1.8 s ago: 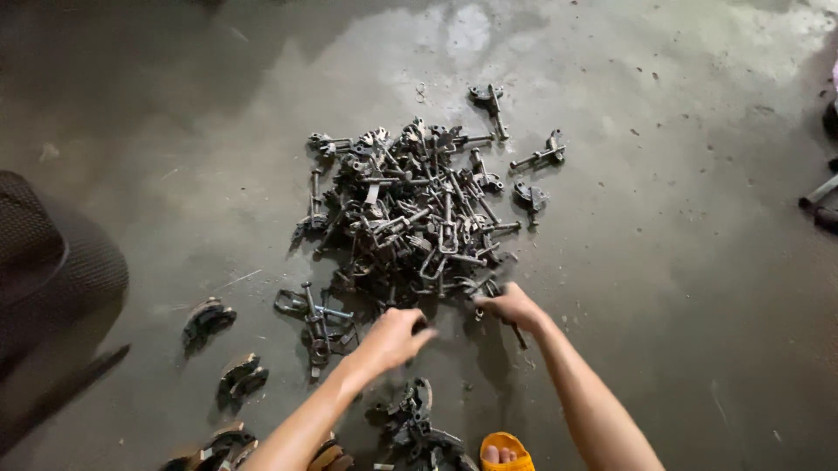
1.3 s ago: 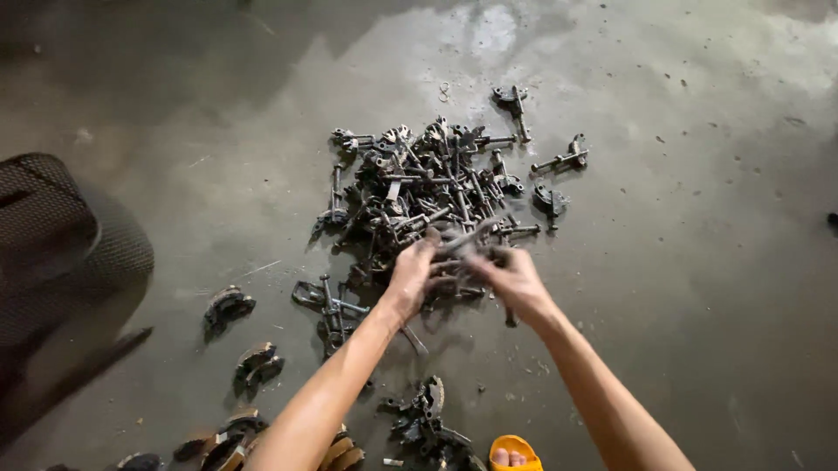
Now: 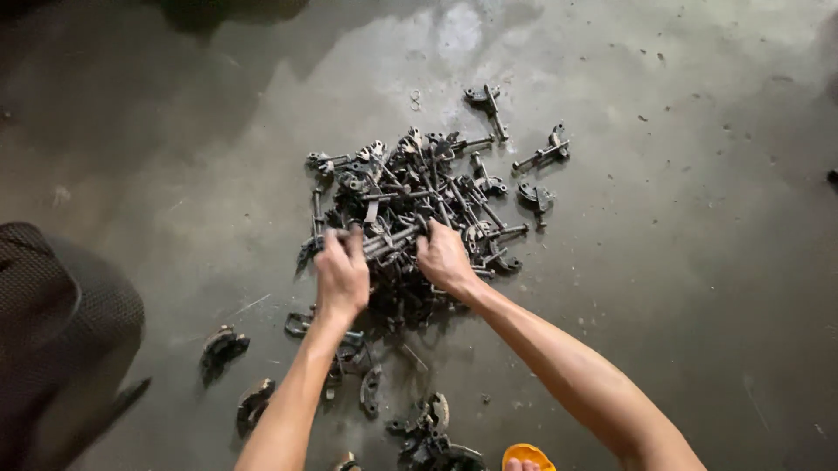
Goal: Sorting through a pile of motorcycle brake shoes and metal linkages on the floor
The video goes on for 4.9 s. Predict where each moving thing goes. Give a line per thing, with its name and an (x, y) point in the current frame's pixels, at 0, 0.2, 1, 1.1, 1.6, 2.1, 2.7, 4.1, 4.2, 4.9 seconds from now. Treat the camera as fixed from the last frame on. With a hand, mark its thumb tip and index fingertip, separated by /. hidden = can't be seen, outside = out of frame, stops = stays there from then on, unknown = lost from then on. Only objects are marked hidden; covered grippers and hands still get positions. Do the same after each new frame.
metal T-handle socket wrench: (403, 237) (411, 228) (419, 277) (421, 276) (433, 258) (450, 233) (403, 206) (466, 214) (436, 232) (425, 240)
brake shoe with bolt linkage: (351, 246) (366, 255) (371, 263) (371, 265) (381, 256) (393, 258) (367, 242) (376, 255) (389, 248) (371, 273)
left hand: (363, 234)/(357, 245) (360, 220)/(369, 247) (387, 259)/(382, 269) (388, 272)/(382, 274) (398, 252)/(394, 258) (399, 264)/(385, 263) (373, 251)/(377, 249) (396, 253)/(394, 243) (358, 228)/(388, 236) (387, 268)/(382, 251)
right hand: (422, 242)/(417, 242) (438, 237)/(438, 217) (443, 294)/(431, 270) (438, 296)/(434, 272) (451, 274)/(453, 266) (470, 213)/(477, 222) (415, 234)/(422, 234) (467, 224)/(471, 217) (452, 239)/(448, 227) (438, 250)/(439, 252)

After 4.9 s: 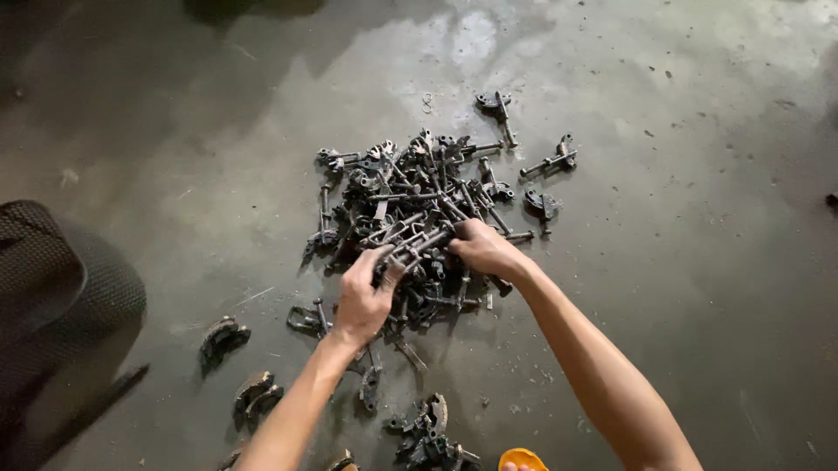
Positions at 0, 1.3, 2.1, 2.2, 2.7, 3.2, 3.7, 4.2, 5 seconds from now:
metal T-handle socket wrench: (436, 239) (431, 260) (439, 304) (439, 306) (457, 228) (507, 253) (491, 244) (477, 245) (450, 245)
brake shoe with bolt linkage: (385, 267) (372, 245) (392, 286) (377, 259) (370, 207) (437, 391) (429, 415) stops
brake shoe with bolt linkage: hidden hidden hidden hidden hidden hidden hidden (379, 254) (403, 274)
left hand: (401, 263)/(396, 246) (400, 240)/(392, 245) (409, 292)/(406, 279) (395, 253)/(391, 254) (385, 202)/(381, 201) (431, 406)/(425, 398) (451, 322)/(448, 318) (384, 243)/(391, 256) (421, 280)/(403, 257)
right hand: (449, 249)/(449, 252) (435, 276)/(437, 254) (439, 314)/(442, 322) (441, 312)/(453, 326) (444, 236)/(457, 222) (499, 260)/(505, 267) (483, 247)/(492, 258) (466, 242)/(462, 236) (449, 261)/(448, 266)

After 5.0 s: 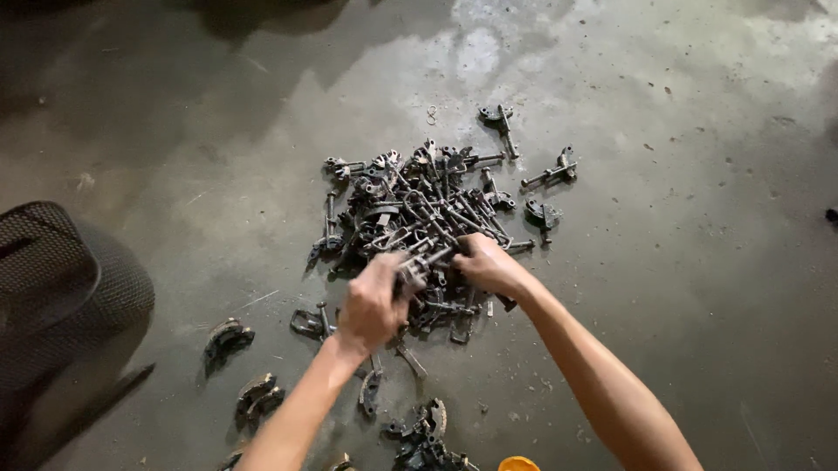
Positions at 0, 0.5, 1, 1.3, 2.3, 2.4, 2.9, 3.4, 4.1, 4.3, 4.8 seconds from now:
metal T-handle socket wrench: (454, 251) (430, 225) (428, 259) (470, 235) (422, 221) (423, 212) (433, 210) (414, 225) (526, 230) (534, 270) (503, 270)
brake shoe with bolt linkage: (407, 277) (361, 233) (380, 247) (367, 250) (388, 229) (387, 230) (388, 238) (385, 236) (401, 324) (428, 444) (427, 442)
left hand: (424, 284)/(408, 261) (371, 216)/(374, 247) (390, 232)/(384, 253) (385, 249)/(364, 257) (387, 230)/(388, 252) (389, 230)/(390, 249) (385, 245)/(373, 239) (397, 244)/(378, 246) (402, 332)/(394, 334) (424, 452)/(406, 435) (432, 350)/(414, 354)
right hand: (453, 266)/(452, 271) (457, 228)/(451, 223) (435, 272)/(439, 254) (467, 223)/(465, 240) (435, 243)/(444, 241) (435, 240)/(443, 240) (437, 241)/(445, 249) (428, 253)/(440, 253) (503, 219)/(507, 222) (518, 248)/(520, 243) (484, 271)/(492, 272)

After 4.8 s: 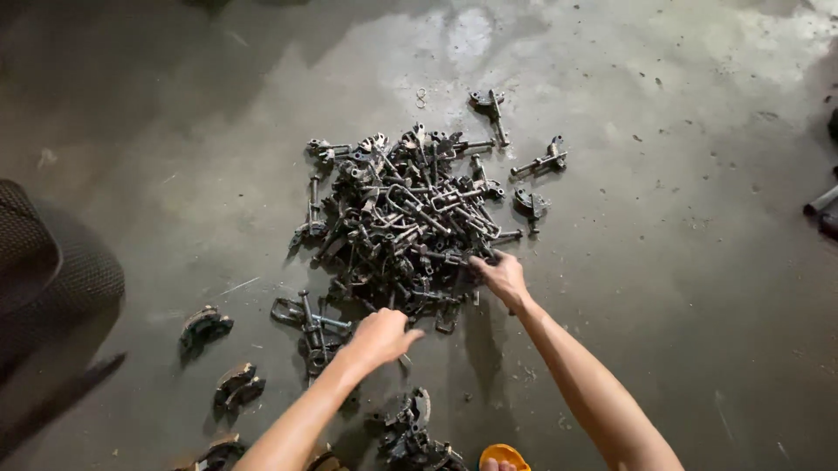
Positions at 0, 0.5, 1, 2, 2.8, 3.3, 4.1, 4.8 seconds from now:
metal T-handle socket wrench: (492, 262) (465, 267) (471, 265) (421, 217) (405, 246) (392, 268) (429, 249) (529, 288)
brake shoe with bolt linkage: hidden (441, 277) (361, 244) (369, 245) (352, 238) (347, 251) (372, 199) (430, 447)
left hand: (419, 341)/(400, 344) (457, 296)/(434, 252) (361, 222)/(370, 232) (354, 212)/(368, 236) (365, 233)/(356, 238) (357, 233)/(343, 246) (388, 196)/(373, 186) (420, 448)/(423, 441)
right hand: (473, 262)/(481, 263) (453, 268)/(469, 265) (451, 253)/(445, 247) (440, 226)/(439, 203) (415, 258)/(410, 250) (410, 272)/(400, 249) (422, 260)/(427, 263) (502, 257)/(504, 264)

